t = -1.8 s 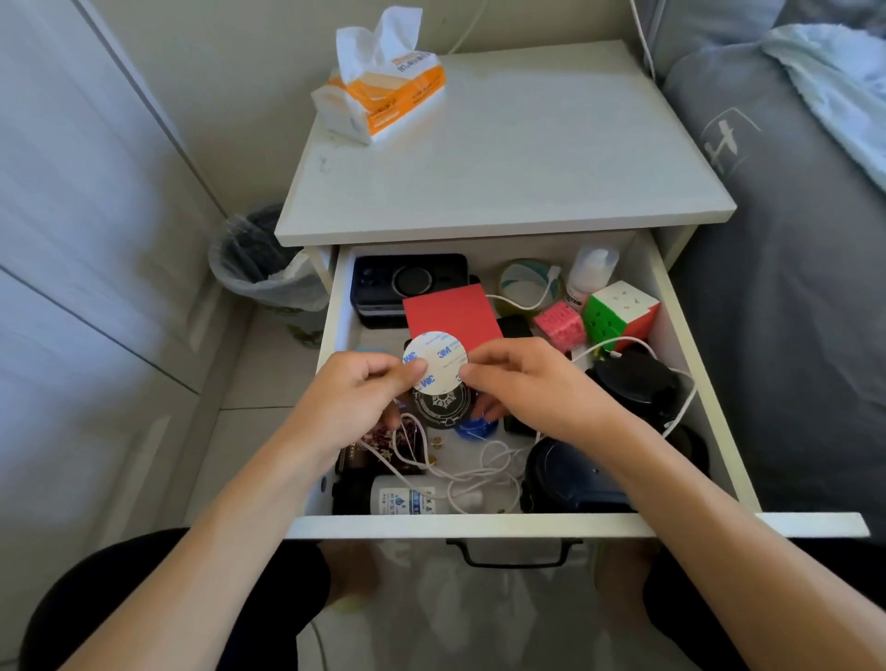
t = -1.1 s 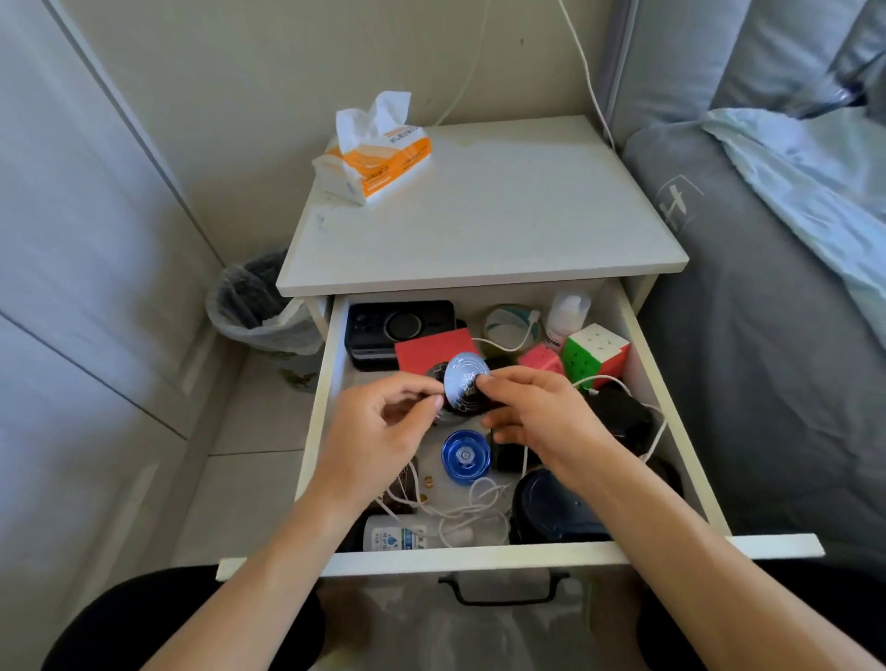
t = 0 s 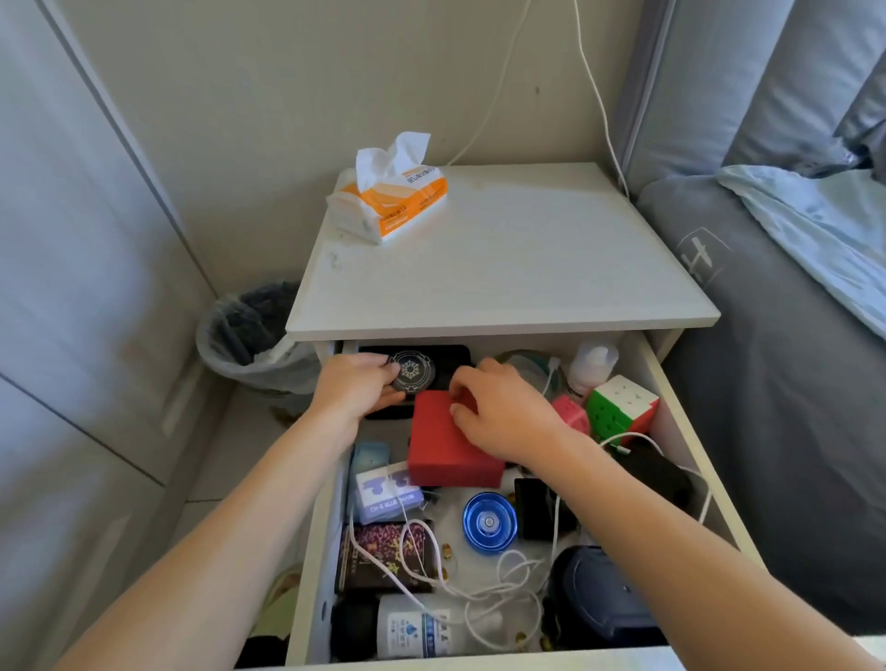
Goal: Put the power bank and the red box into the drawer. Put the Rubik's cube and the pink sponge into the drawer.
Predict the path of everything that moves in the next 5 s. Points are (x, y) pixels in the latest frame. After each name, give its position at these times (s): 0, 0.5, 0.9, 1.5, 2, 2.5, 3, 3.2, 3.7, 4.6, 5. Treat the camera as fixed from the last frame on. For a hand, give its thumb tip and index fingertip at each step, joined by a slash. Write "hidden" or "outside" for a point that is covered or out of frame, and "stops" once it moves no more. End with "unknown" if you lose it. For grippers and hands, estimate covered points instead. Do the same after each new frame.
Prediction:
red box: (453, 443) (449, 478) (454, 496) (457, 496) (459, 499) (472, 540) (609, 469) (616, 468) (599, 484) (470, 481) (470, 481)
black power bank: hidden (425, 437) (425, 437) (425, 437) (425, 437) (425, 437) (493, 460) (498, 445) (446, 423) (339, 420) (343, 422)
left hand: (397, 367)/(392, 358) (406, 358)/(405, 361) (411, 358)/(393, 351) (431, 371)/(410, 370) (427, 362)/(410, 355) (461, 477)/(454, 458) (481, 452)/(476, 433) (490, 469)/(488, 422) (432, 453)/(446, 399) (353, 448)/(334, 384) (353, 447)/(336, 382)
right hand: (451, 403)/(451, 389) (453, 447)/(453, 428) (464, 461)/(464, 444) (464, 461)/(467, 446) (468, 462)/(463, 436) (474, 518)/(508, 478) (617, 397)/(614, 407) (604, 408)/(622, 395) (585, 439)/(586, 424) (417, 464)/(413, 440) (435, 483)/(438, 474)

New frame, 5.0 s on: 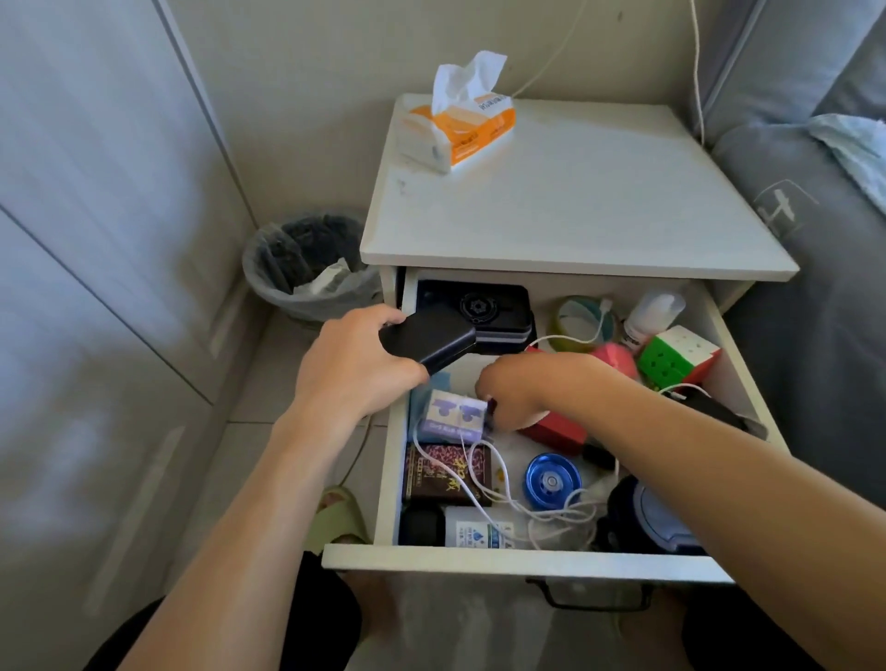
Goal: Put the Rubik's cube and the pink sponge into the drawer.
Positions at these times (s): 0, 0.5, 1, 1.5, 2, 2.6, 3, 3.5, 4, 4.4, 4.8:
red box: (556, 418) (556, 418) (556, 418) (556, 418) (556, 418) (556, 418) (556, 418) (556, 418) (533, 392) (553, 369) (643, 303)
black power bank: (421, 343) (406, 343) (436, 331) (482, 348) (421, 337) (452, 327) (487, 344) (445, 339) (452, 347) (462, 352) (495, 335)
light blue packet: (431, 396) (424, 395) (527, 355) (636, 460) (631, 429) stops
small purple and white box: (454, 416) (546, 434) stops
small clear plastic case: hidden hidden (441, 412) (441, 412) (435, 407) (550, 326) (596, 348) (701, 401) stops
left hand: (426, 369)/(407, 307) (412, 366)/(390, 305) (444, 361)/(421, 302) (498, 377)/(469, 313) (430, 366)/(404, 305) (474, 352)/(438, 294) (500, 372)/(470, 312) (452, 369)/(426, 306) (447, 375)/(439, 312) (459, 378)/(451, 316) (504, 368)/(480, 305)
right hand: (492, 413)/(491, 406) (408, 424)/(421, 393) (511, 356)/(517, 340) (608, 388)/(617, 374) (455, 410)/(453, 393) (557, 320)/(558, 350) (592, 380)/(588, 371) (452, 492)/(462, 459) (486, 397)/(486, 372) (519, 397)/(533, 344) (596, 331)/(630, 278)

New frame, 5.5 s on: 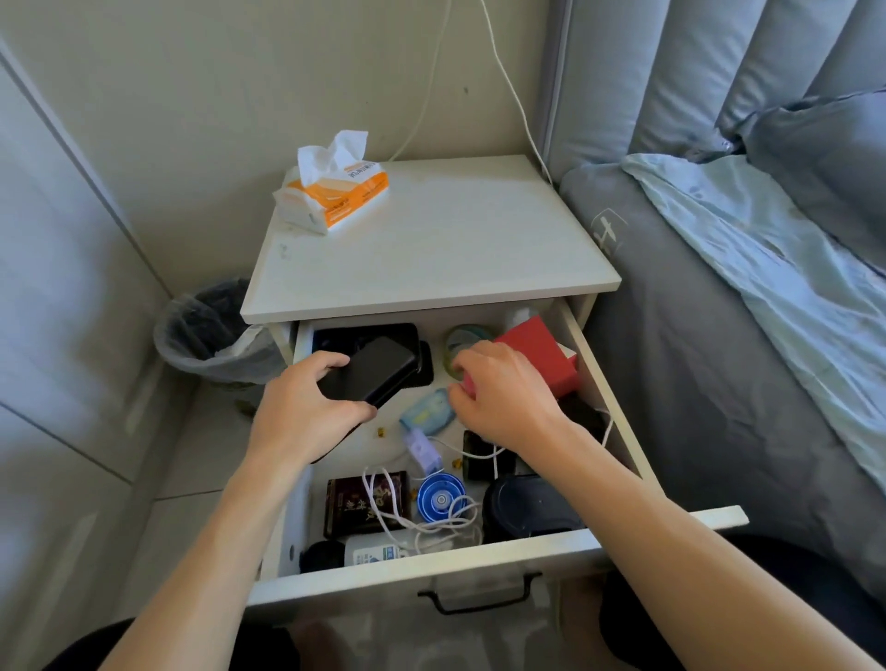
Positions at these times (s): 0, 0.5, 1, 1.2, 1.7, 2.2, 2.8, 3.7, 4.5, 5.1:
red box: (534, 358) (534, 358) (534, 358) (534, 358) (534, 358) (534, 358) (534, 358) (530, 368) (474, 363) (529, 376)
black power bank: (367, 376) (335, 373) (367, 406) (386, 406) (371, 407) stops
Rubik's cube: (568, 356) (568, 356) (568, 356) (568, 356) (568, 356) (568, 356) (568, 356) (568, 356) (529, 361) (582, 357)
left hand: (377, 406)/(352, 354) (343, 401)/(319, 348) (352, 426)/(369, 377) (367, 426)/(388, 380) (376, 417)/(426, 380) (363, 418)/(398, 384) (436, 452)/(457, 439) (523, 389)/(522, 350) (496, 371)/(449, 316) (548, 393)/(536, 343)
right hand: (457, 381)/(464, 379) (368, 424)/(357, 418) (423, 449)/(432, 447) (428, 448)/(438, 450) (422, 440)/(426, 435) (421, 437)/(415, 427) (518, 440)/(509, 432) (576, 416)/(565, 389) (539, 372)/(545, 352) (585, 364)/(606, 333)

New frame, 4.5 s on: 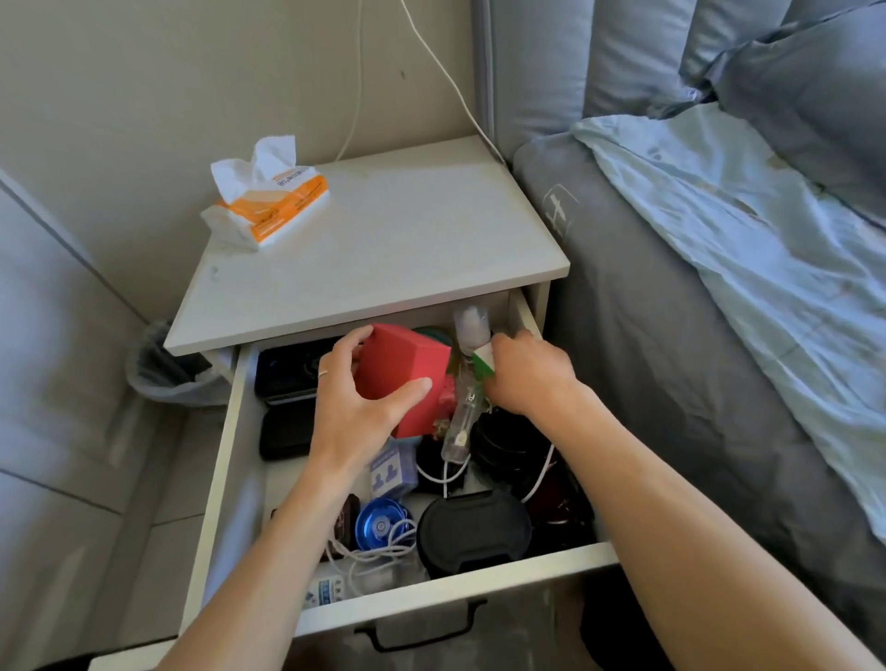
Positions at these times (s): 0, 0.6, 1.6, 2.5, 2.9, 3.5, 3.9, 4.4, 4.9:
red box: (401, 376) (467, 383) (479, 383) stops
Rubik's cube: (489, 360) (537, 354) (497, 335) (334, 481) (312, 510) (250, 447) (251, 480) (253, 484) (243, 483)
small pink cube: (444, 397) hidden (418, 379) (302, 448) (330, 460) (376, 434) (314, 439) (327, 466) (318, 461)
left hand: (425, 382)/(376, 326) (487, 400)/(477, 345) (426, 394)/(418, 372) (292, 473)/(288, 430) (333, 496)/(326, 445) (269, 472)/(286, 403) (268, 483)/(283, 459) (276, 488)/(288, 441) (273, 481)/(290, 440)
right hand: (491, 373)/(500, 350) (526, 364)/(553, 327) (481, 348)/(507, 289) (360, 492)/(336, 436) (330, 491)/(326, 434) (373, 464)/(372, 414) (311, 455)/(319, 424) (327, 476)/(336, 439) (318, 467)/(337, 434)

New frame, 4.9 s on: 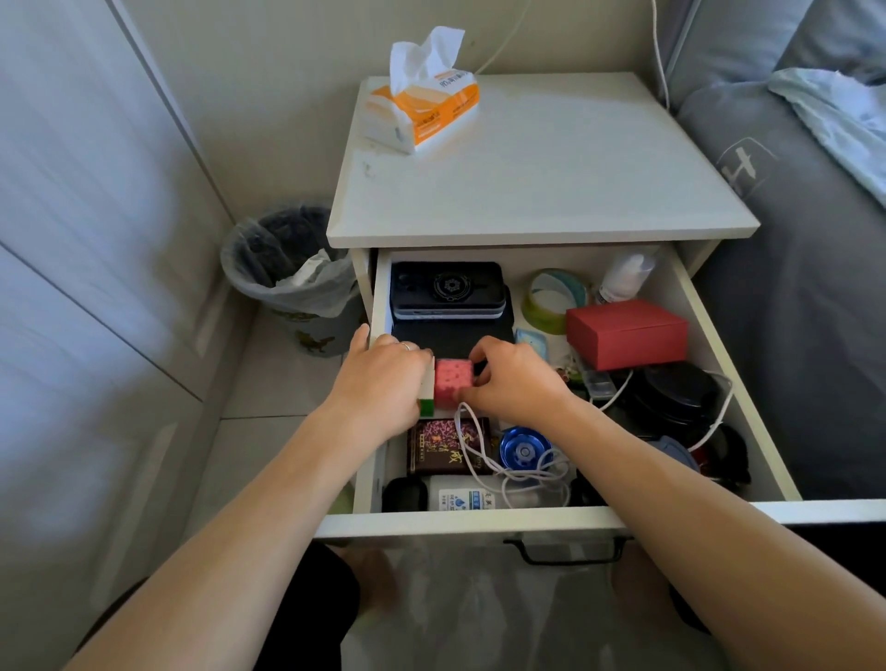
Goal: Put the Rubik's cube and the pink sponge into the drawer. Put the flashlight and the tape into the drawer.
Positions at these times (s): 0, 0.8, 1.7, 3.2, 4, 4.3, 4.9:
white bottle with blue label: (471, 495) (471, 495) (471, 495) (499, 487) (539, 362) (544, 317) (556, 337)
left hand: (413, 393)/(426, 357) (446, 396)/(444, 346) (431, 388)/(454, 373) (477, 494)/(463, 473) (516, 376)/(483, 370) (483, 388)/(483, 392) (395, 382)/(406, 387)
right hand: (458, 387)/(472, 359) (467, 443)/(469, 414) (509, 379)/(492, 376) (535, 463)/(514, 445) (542, 351)/(533, 343) (527, 336)/(556, 311) (431, 469)/(410, 452)

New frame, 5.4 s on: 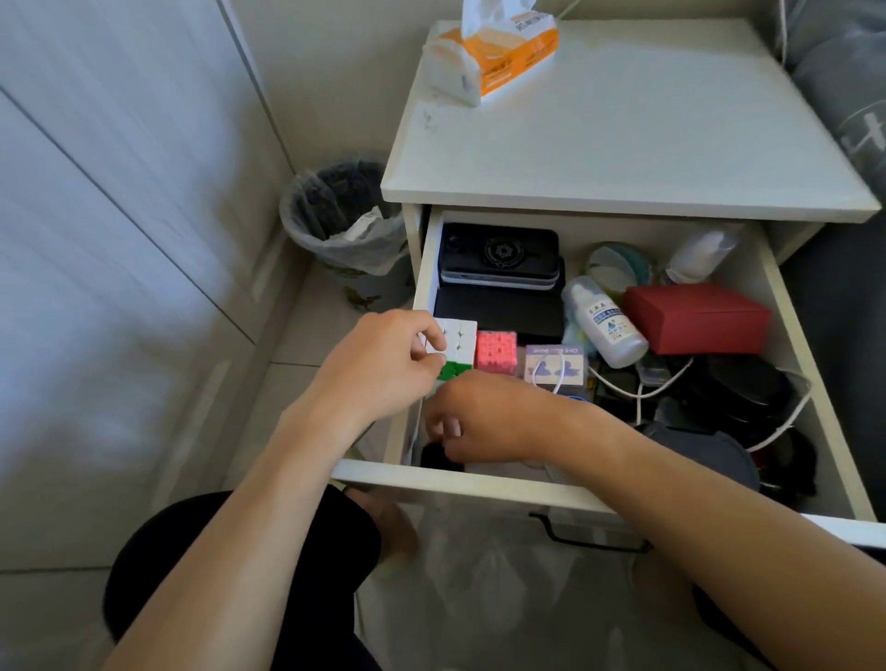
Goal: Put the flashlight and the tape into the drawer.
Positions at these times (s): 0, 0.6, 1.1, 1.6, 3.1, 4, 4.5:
small black rounded case: (440, 455) (447, 454) (547, 347) (570, 344) (623, 382) hidden hidden
dark box with pink pattern: (511, 420) (511, 420) (511, 420) (511, 424) (576, 364) (585, 356) (585, 356)
black camera with round lens: (735, 396) (735, 396) (735, 396) (735, 396) (709, 389) (643, 368) (493, 407)
left hand: (439, 354)/(444, 350) (423, 369)/(445, 362) (445, 349)/(472, 338) (500, 427)/(514, 377) (592, 353)/(578, 338) (688, 393)/(706, 315) (510, 429)/(530, 400)
right hand: (450, 444)/(434, 441) (454, 446)/(431, 435) (536, 347)/(541, 319) (577, 364)/(568, 347) (720, 409)/(707, 390) (708, 396)/(718, 317) (526, 432)/(521, 382)

